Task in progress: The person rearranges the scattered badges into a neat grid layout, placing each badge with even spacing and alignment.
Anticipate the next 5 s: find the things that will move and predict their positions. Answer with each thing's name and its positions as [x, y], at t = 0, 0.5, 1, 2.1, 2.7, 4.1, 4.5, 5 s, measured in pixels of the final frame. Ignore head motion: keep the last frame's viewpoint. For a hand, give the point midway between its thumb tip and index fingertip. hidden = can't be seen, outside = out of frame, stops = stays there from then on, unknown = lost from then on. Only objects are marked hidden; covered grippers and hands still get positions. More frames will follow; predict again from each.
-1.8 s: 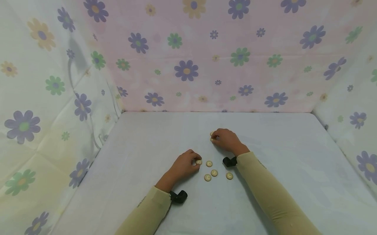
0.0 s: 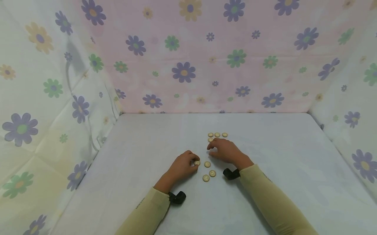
round cream badge: [207, 164] [207, 164] [207, 164] [207, 164] [206, 161] [212, 148] [214, 146] [217, 143]
right hand: [205, 153] [202, 158] [200, 162] [201, 166] [202, 162] [207, 148] [209, 146] [212, 143]

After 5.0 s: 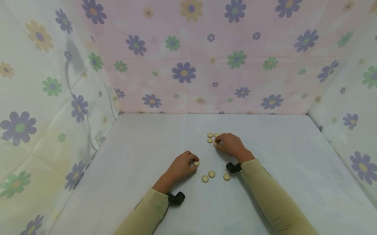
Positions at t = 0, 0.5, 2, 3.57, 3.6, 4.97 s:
right hand: [211, 144] [212, 143] [213, 144] [220, 165] [221, 166] [223, 178]

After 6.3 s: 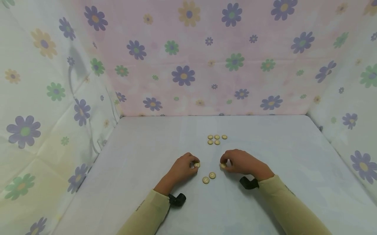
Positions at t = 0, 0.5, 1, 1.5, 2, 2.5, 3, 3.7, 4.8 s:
round cream badge: [223, 166] [223, 160] [224, 153] [225, 149] [225, 144] [225, 143] [225, 142] [225, 142] hidden
right hand: [219, 168] [219, 161] [219, 154] [220, 149] [220, 145] [221, 143] [221, 143] [220, 143] [219, 149]

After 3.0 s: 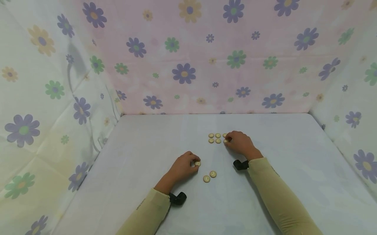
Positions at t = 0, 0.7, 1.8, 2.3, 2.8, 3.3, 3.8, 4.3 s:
right hand: [222, 142] [221, 142] [219, 147] [217, 153] [212, 160] [211, 168] [209, 176] [209, 175]

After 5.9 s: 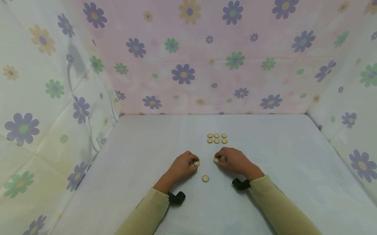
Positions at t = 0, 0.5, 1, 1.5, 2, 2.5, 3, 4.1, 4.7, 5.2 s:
round cream badge: [216, 160] [219, 154] [223, 148] [225, 146] [225, 147] [225, 147] [225, 147] hidden [226, 147] [226, 147]
right hand: [212, 161] [215, 154] [219, 148] [220, 146] [221, 147] [221, 148] [222, 150] [213, 157] [206, 165] [204, 168]

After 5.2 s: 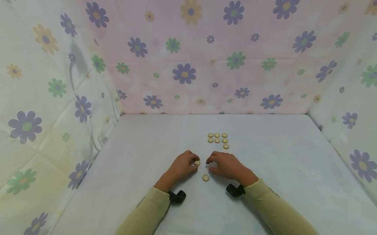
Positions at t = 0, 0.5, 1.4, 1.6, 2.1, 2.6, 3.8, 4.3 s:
round cream badge: [206, 178] [206, 178] [205, 178] [205, 177] [206, 177] [207, 171] [212, 156] [215, 151]
right hand: [204, 168] [201, 173] [201, 180] [201, 179] [202, 178] [203, 173] [207, 157] [210, 152]

